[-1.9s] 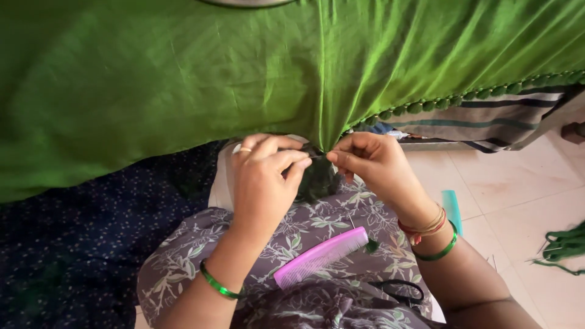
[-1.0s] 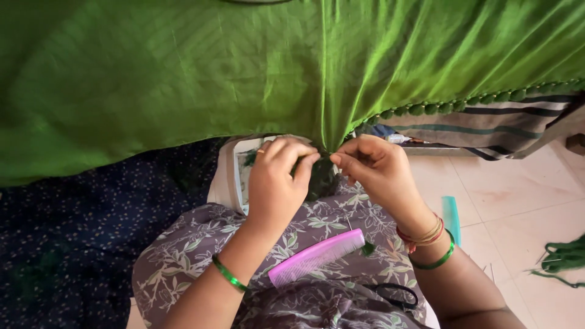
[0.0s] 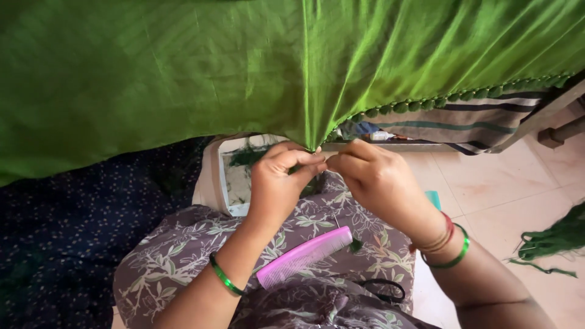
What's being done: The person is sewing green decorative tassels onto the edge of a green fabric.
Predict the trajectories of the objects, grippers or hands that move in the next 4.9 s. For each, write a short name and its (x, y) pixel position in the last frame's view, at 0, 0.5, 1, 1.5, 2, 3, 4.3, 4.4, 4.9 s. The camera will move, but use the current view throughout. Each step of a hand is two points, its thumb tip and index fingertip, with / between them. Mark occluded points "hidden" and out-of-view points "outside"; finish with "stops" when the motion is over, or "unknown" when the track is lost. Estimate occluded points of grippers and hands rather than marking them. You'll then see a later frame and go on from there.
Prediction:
short piece of gold thread: (322, 162) (320, 163) (319, 165) (318, 167) (316, 162) (314, 153) hidden hidden (322, 165)
left hand: (323, 164)/(321, 159) (313, 159)/(311, 158) (312, 161)/(309, 162) (315, 164)/(313, 165) (321, 173)/(315, 167) (303, 163)/(302, 157) (311, 156)/(310, 155) (307, 157)/(307, 156) (312, 164)/(306, 160)
right hand: (338, 166)/(331, 159) (323, 157)/(316, 142) (325, 159)/(321, 150) (329, 160)/(325, 149) (330, 152)/(333, 151) (329, 157)/(327, 151) (325, 154)/(323, 138) (320, 156)/(319, 145) (333, 161)/(327, 153)

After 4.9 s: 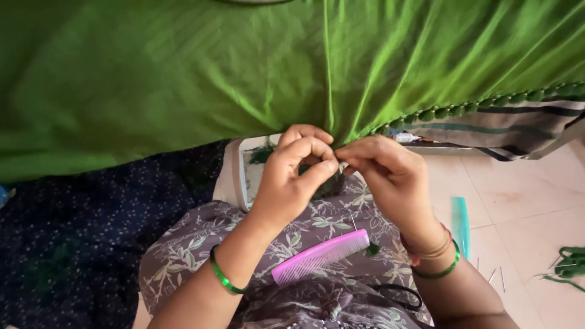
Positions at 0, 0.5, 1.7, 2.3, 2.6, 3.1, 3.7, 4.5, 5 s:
green fabric with tassels: (283, 69) (302, 73) (305, 92) (281, 78) (266, 74) (270, 68) stops
black-handled scissors: (380, 292) (380, 292) hidden outside (404, 244) (411, 229) (394, 174) (389, 190) (357, 278)
bundle of green thread: (329, 186) (338, 184) (333, 190) (322, 186) (318, 189) (311, 165) (316, 177) (309, 184) (262, 249)
short piece of gold thread: (341, 165) (346, 162) hidden (326, 137) (316, 143) hidden hidden hidden hidden
left hand: (331, 164)/(325, 160) (334, 165)/(328, 163) (325, 147)/(324, 149) (321, 144)/(319, 141) (308, 151)/(304, 155) (300, 135)/(297, 127) (322, 150)/(330, 152) (307, 168)/(315, 170) (249, 286)/(259, 291)
right hand: (353, 161)/(347, 153) (372, 162)/(375, 159) outside/(382, 305) outside/(418, 320) (422, 282)/(424, 274) (426, 259)/(437, 246) (416, 214)/(445, 184) (410, 224)/(419, 200) (396, 283)/(376, 271)

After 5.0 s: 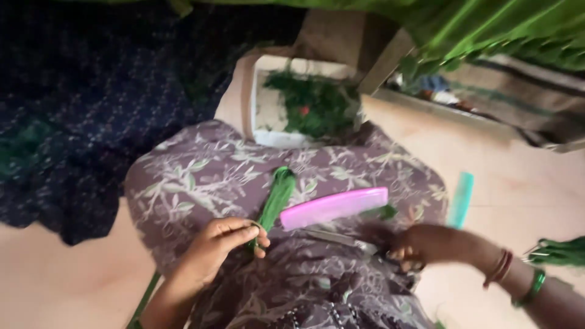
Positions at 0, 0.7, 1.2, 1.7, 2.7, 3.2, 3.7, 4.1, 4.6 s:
green fabric with tassels: (402, 14) (402, 14) outside outside outside outside outside outside outside
bundle of green thread: (276, 199) (340, 145) (418, 72) (398, 86) (356, 115) (356, 117) (356, 113) (354, 113) (359, 116)
left hand: (256, 234)/(265, 241) (300, 135)/(301, 118) (401, 63)/(395, 67) (429, 205)/(433, 181) (378, 76)/(378, 50) (384, 78)/(365, 61) (372, 57)/(373, 88) (370, 51)/(369, 84) (367, 68)/(374, 94)
right hand: (402, 261)/(384, 245) (401, 162)/(394, 149) (560, 215)/outside (452, 179)/(456, 173) (382, 104)/(375, 99) (382, 105)/(379, 102) (370, 109)/(371, 99) (371, 103)/(372, 91) (385, 86)/(400, 76)

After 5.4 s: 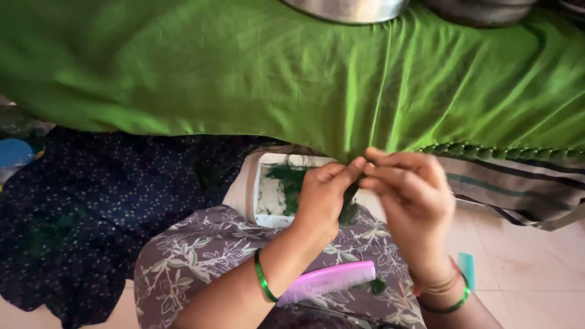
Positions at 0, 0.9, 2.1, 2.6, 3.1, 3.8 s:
green fabric with tassels: (311, 84) (327, 88) (317, 90) (317, 90) (322, 93) (354, 106)
bundle of green thread: (349, 203) (374, 185) (355, 195) (467, 118) (426, 237) (381, 190)
sewing needle: hidden hidden (374, 168) outside hidden hidden
left hand: (362, 164)/(364, 182) (364, 168)/(370, 188) (353, 164)/(366, 167) (348, 170)/(358, 180) (350, 182)/(352, 176) (342, 202)/(343, 197)
right hand: (376, 173)/(377, 171) (402, 164)/(406, 166) (394, 157)/(404, 158) outside/(578, 96) (570, 285)/(549, 279) (362, 183)/(354, 192)

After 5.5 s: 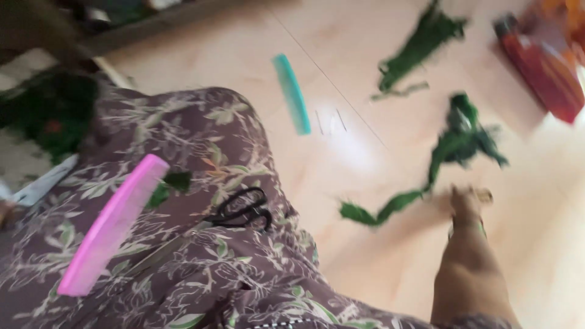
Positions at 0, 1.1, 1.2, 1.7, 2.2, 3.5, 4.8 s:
spool of gold thread: (484, 196) (135, 161) (123, 172) (76, 134) (84, 136) (179, 84) (47, 302)
right hand: (449, 191)/(466, 186) (154, 152)/(103, 114) (136, 157)/(82, 127) (88, 139)/(77, 106) (94, 140)/(79, 127) (162, 64)/(167, 57) outside

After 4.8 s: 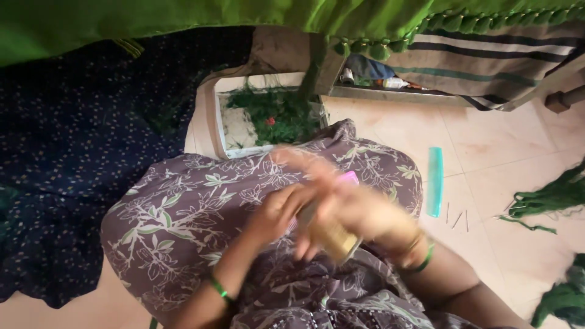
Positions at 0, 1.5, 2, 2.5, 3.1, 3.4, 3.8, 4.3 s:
spool of gold thread: (331, 234) (369, 109) (347, 176) (376, 111) (333, 203) (289, 267) (330, 189) (339, 172)
left hand: (305, 196)/(310, 202) (232, 172)/(236, 181) (248, 169)/(255, 175) (247, 181)/(252, 191) (257, 166)/(265, 174) (292, 185)/(298, 198) (274, 182)/(275, 191) (278, 180)/(280, 190)
right hand: (320, 218)/(279, 160) (376, 99)/(366, 95) (345, 169)/(354, 119) (390, 92)/(367, 72) (334, 202)/(344, 136) (309, 268)/(267, 197) (361, 173)/(325, 136) (337, 184)/(334, 152)

